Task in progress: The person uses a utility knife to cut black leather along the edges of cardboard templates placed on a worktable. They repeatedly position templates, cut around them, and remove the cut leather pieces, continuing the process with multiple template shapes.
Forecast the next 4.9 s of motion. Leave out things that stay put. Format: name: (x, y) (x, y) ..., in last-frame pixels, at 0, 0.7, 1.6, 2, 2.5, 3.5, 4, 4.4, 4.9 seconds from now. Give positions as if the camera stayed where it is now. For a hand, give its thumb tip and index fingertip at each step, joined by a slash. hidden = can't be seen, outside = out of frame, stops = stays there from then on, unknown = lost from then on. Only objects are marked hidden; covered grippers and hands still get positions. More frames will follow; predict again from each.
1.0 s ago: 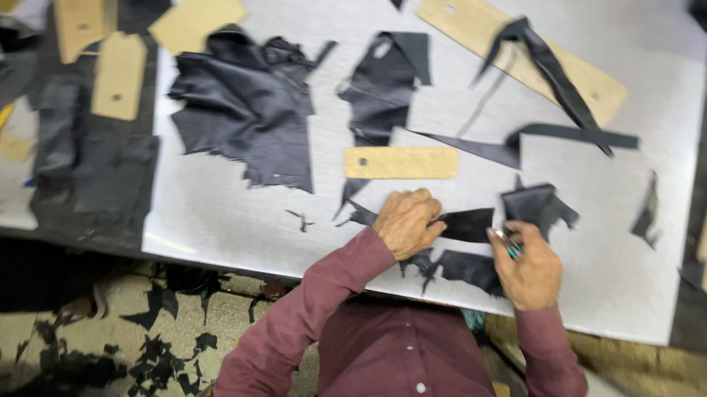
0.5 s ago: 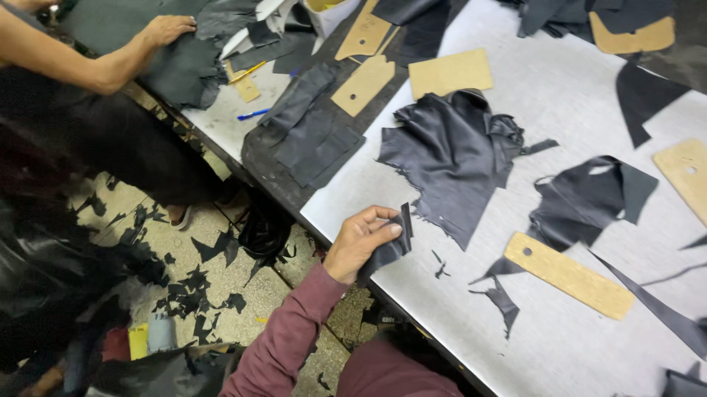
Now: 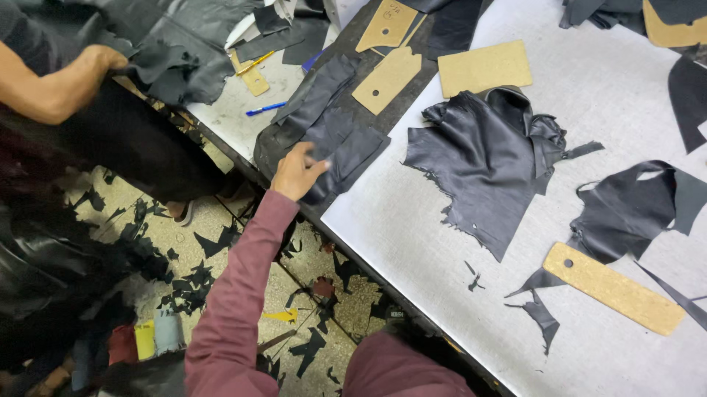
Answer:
narrow cardboard template with hole: (613, 289) (613, 289) (613, 289) (613, 289) (613, 289) (613, 289) (580, 266) outside outside
left hand: (330, 163)/(315, 142) outside (606, 328)/(624, 318) outside (579, 356)/(572, 327) (543, 299)/(558, 276) (516, 268)/(537, 236) (561, 388)/(600, 359) (565, 394)/(604, 375)

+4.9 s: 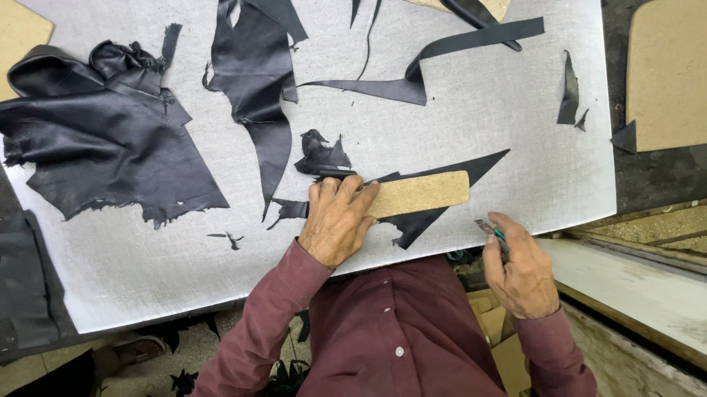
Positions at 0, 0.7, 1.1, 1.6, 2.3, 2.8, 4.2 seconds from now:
teal utility knife: (496, 235) (464, 184) (441, 180) (530, 169) (491, 201) (471, 188) (520, 225)
narrow cardboard template with hole: (409, 194) (401, 195) (393, 197) (407, 194) (408, 194) (408, 193) (385, 178)
left hand: (373, 221)/(376, 184) (374, 214)/(381, 193) (376, 218)/(379, 199) (374, 221)/(375, 199) (366, 212)/(383, 190) (363, 211)/(383, 190) (340, 212)/(349, 171)
right hand: (491, 239)/(494, 218) (422, 184)/(420, 172) (397, 191)/(383, 178) (483, 168)/(467, 161) (479, 191)/(484, 179) (469, 194)/(473, 182) (504, 214)/(508, 208)

